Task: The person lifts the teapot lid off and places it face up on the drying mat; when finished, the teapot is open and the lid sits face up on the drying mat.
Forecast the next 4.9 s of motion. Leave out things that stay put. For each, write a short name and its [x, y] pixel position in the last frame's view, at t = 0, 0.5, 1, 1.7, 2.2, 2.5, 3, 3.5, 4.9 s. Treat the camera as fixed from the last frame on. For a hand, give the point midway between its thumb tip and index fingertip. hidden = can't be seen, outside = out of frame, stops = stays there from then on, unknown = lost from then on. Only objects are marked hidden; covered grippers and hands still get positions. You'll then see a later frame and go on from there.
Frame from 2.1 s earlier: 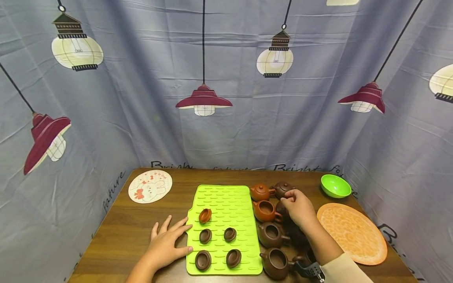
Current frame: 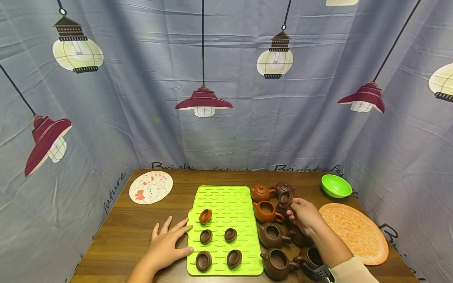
dark brown teapot lid: [286, 199] [276, 198] [258, 199] [235, 203] [230, 209] [229, 212] stops
right hand: [293, 203] [280, 202] [262, 202] [240, 207] [238, 212] [238, 215] [236, 217] [239, 217] [267, 186]

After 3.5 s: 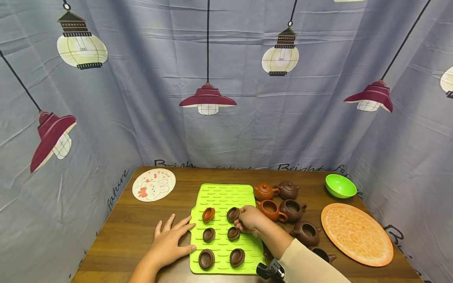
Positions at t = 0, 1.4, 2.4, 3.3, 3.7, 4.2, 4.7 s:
orange-red teapot lid: [264, 189] [264, 189] [261, 187] [264, 185] [261, 181] [246, 183] [228, 184]
right hand: [242, 216] [271, 186] [268, 188] [271, 184] [267, 182] [251, 183] [234, 186]

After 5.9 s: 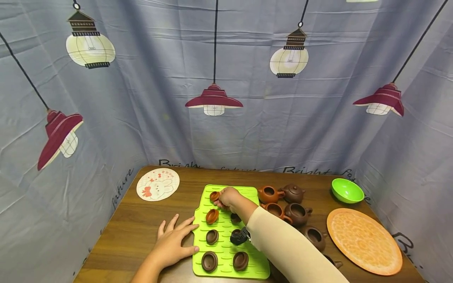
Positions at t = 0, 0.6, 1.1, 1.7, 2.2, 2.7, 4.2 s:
right hand: [222, 198] [228, 194] [245, 185] [276, 181] [299, 185] stops

